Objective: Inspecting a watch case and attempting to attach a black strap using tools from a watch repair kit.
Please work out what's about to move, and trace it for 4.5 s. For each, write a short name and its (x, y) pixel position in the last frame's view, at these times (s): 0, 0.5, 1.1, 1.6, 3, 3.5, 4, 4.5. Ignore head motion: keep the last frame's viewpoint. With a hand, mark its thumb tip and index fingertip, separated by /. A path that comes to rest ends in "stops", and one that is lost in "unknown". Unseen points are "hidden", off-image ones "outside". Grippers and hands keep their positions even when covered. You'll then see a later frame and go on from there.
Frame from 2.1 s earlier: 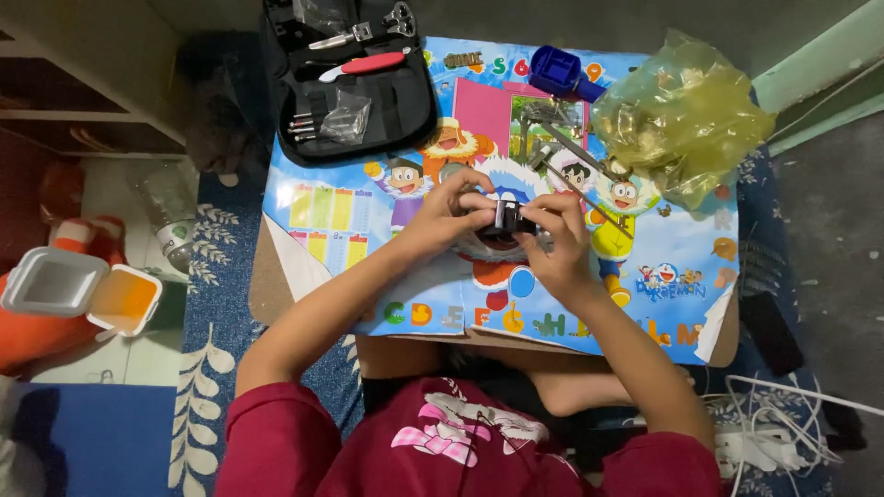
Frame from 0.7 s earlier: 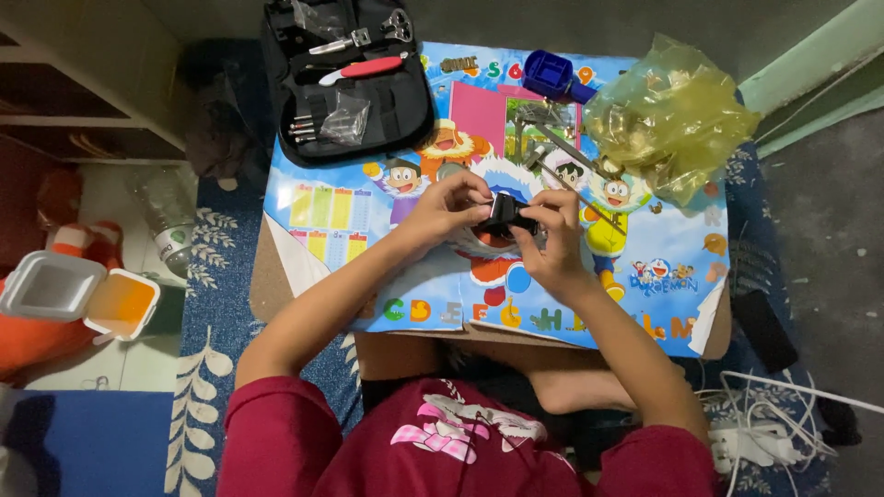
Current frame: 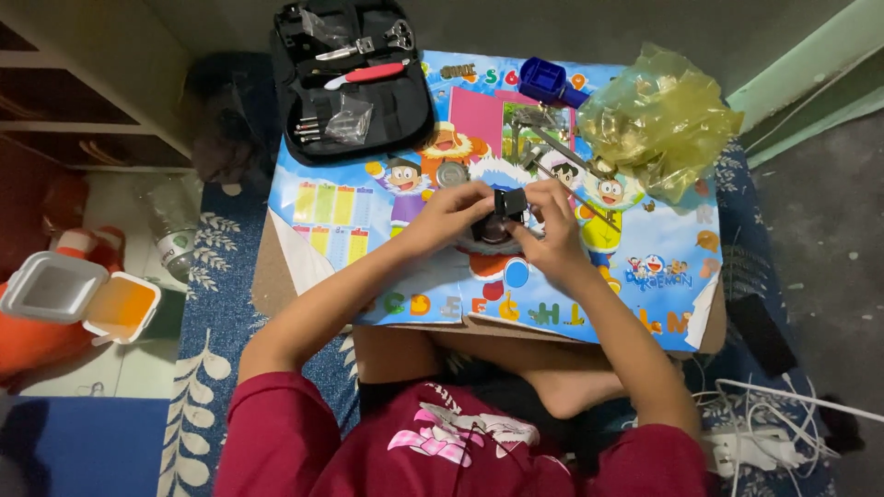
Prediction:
black wristwatch with strap: (501, 213) (500, 214) (508, 214) (515, 207) (505, 204) (509, 206) (521, 213) (524, 220)
left hand: (495, 200)/(497, 205) (496, 206)/(505, 207) (501, 212)/(498, 223) (503, 206)/(516, 183) (487, 191)/(497, 187) (490, 195)/(502, 189) (492, 213)/(517, 204) (511, 231)/(514, 206)
right hand: (505, 219)/(514, 202) (506, 226)/(530, 198) (514, 225)/(521, 206) (510, 213)/(519, 199) (507, 218)/(512, 196) (503, 220)/(514, 201) (513, 218)/(528, 205) (515, 226)/(545, 232)

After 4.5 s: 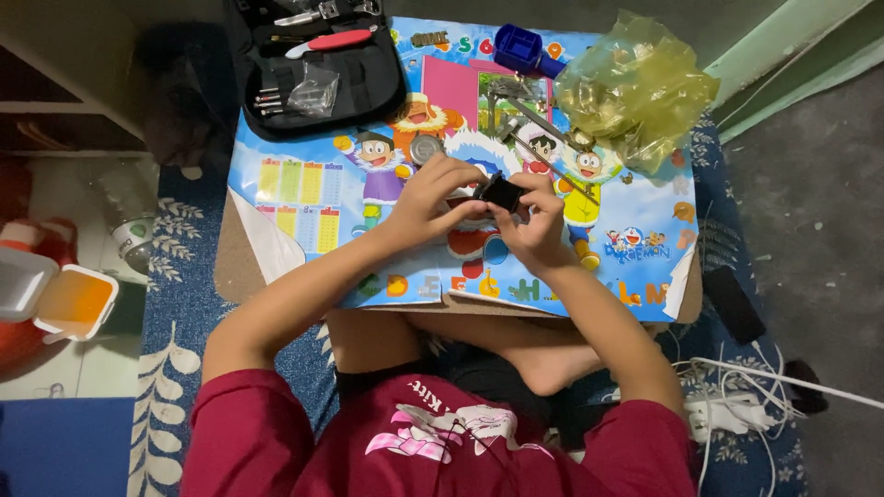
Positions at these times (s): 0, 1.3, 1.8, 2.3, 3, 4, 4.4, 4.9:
black wristwatch with strap: (499, 193) (467, 195) (475, 191) (477, 195) (481, 216) (465, 195) (462, 200) (466, 204)
left hand: (486, 204)/(488, 178) (465, 186)/(469, 190) (454, 203)/(464, 183) (446, 158)/(464, 174) (443, 217)/(464, 205) (465, 190)/(461, 199) (459, 204)/(459, 206) (467, 207)/(444, 212)
right hand: (490, 200)/(521, 206) (488, 199)/(472, 177) (499, 176)/(488, 171) (524, 153)/(501, 170) (541, 162)/(499, 171) (473, 215)/(483, 179) (465, 221)/(473, 193) (472, 208)/(469, 190)

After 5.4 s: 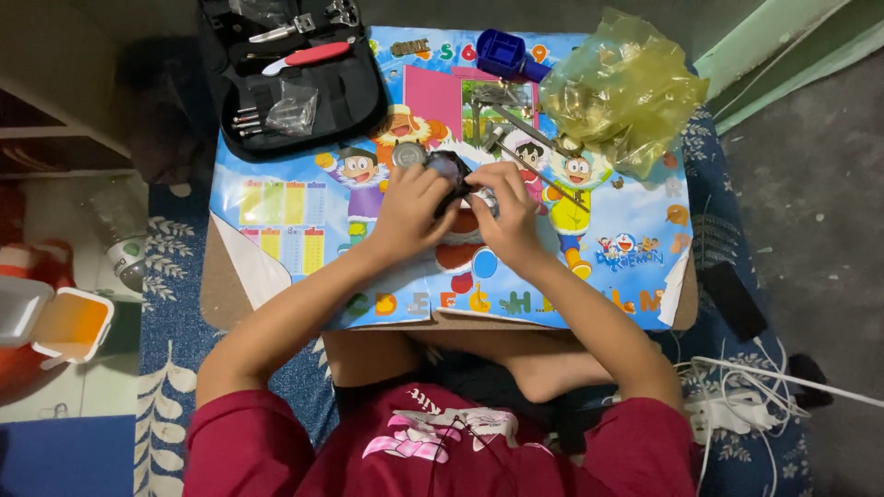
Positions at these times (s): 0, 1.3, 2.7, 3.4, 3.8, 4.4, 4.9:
black wristwatch with strap: (446, 174) (426, 158) (442, 180) (445, 185) stops
left hand: (461, 205)/(451, 191) (441, 176)/(433, 187) (450, 202)/(451, 198) (459, 203)/(455, 201) (461, 195)/(461, 194) (457, 197)/(453, 197) (452, 193)/(453, 197)
right hand: (472, 189)/(465, 178) (453, 218)/(461, 220) (473, 203)/(473, 207) (470, 200)/(474, 204) (474, 195)/(480, 199) (460, 202)/(466, 198) (453, 190)/(463, 197)

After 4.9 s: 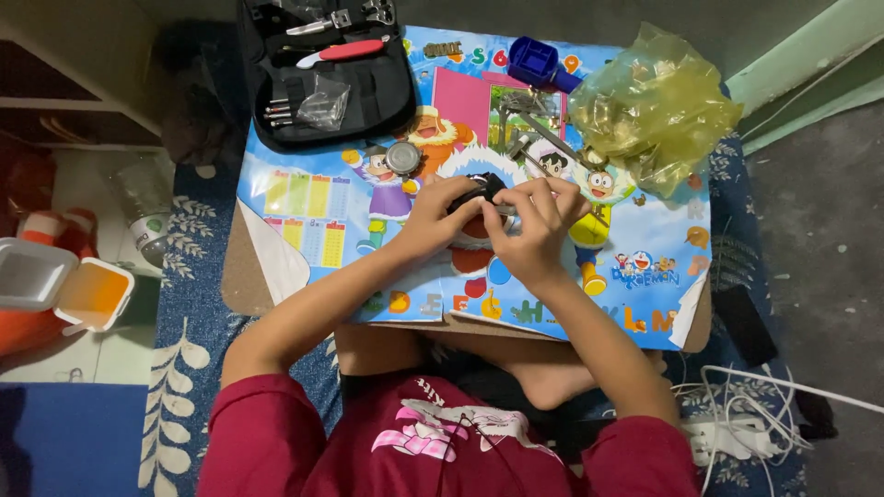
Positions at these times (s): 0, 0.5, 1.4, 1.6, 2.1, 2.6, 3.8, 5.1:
black wristwatch with strap: (479, 191) (468, 193) (470, 187) (474, 192) (486, 195) (499, 183) (489, 150) (467, 175)
left hand: (483, 196)/(483, 201) (476, 184)/(471, 191) (468, 171)/(474, 188) (476, 184)/(481, 192) (479, 193)/(489, 191) (501, 195)/(505, 189) (476, 181)/(479, 172) (468, 201)/(468, 189)
right hand: (484, 194)/(494, 202) (476, 210)/(483, 210) (486, 202)/(491, 196) (489, 202)/(495, 197) (489, 195)/(491, 186) (505, 196)/(510, 193) (318, 334)/(326, 339) (475, 200)/(481, 193)

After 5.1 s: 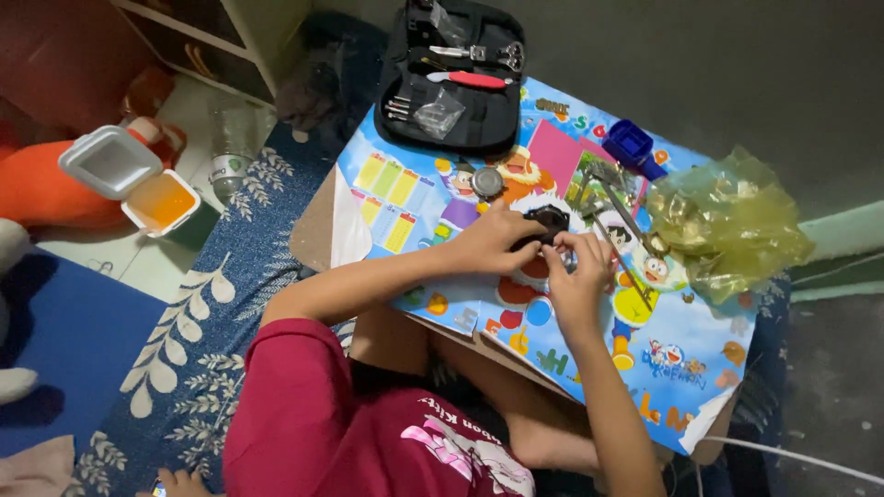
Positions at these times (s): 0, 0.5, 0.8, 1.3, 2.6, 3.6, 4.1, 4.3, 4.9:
black wristwatch with strap: (544, 225) (542, 232) (537, 227) (539, 225) (538, 231) (533, 232) (534, 235) (536, 237) (538, 243)
left hand: (539, 247)/(541, 238) (532, 246)/(539, 249) (532, 254)/(537, 245) (544, 257)/(536, 235) (537, 250)/(533, 243) (527, 234)/(531, 233) (526, 236)/(533, 232) (527, 239)/(534, 237) (524, 248)/(527, 244)
right hand: (542, 250)/(551, 246) (543, 250)/(550, 248) (541, 250)/(546, 249) (544, 250)/(547, 250) (543, 245)/(549, 251) (532, 282)/(535, 250) (518, 295)/(531, 248) (523, 292)/(533, 248) (511, 287)/(523, 248)

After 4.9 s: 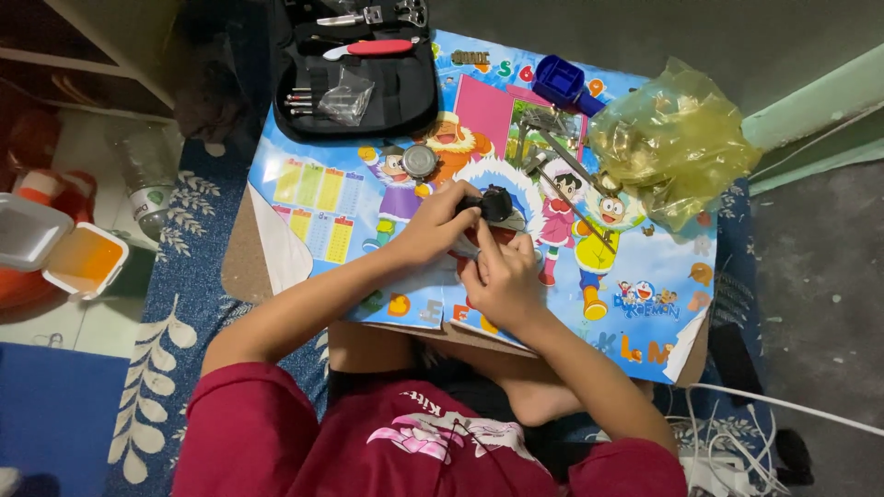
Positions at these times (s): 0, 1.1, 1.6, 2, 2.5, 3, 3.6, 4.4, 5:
black wristwatch with strap: (490, 204) (503, 200) (501, 199) (501, 208) (492, 229) (495, 232) (494, 233) (488, 235) (486, 227)
left hand: (478, 212)/(481, 207) (487, 211)/(493, 198) (494, 218)/(495, 203) (498, 232)/(501, 219) (509, 257)/(509, 212) (515, 245)/(512, 218) (503, 238)/(506, 214) (500, 246)/(498, 215) (493, 249)/(485, 216)
right hand: (474, 257)/(476, 215) (502, 213)/(498, 201) (501, 215)/(502, 214) (509, 229)/(513, 233) (514, 239)/(509, 236) (512, 234)/(504, 233) (510, 233)/(503, 226) (502, 237)/(501, 235) (509, 231)/(505, 225)

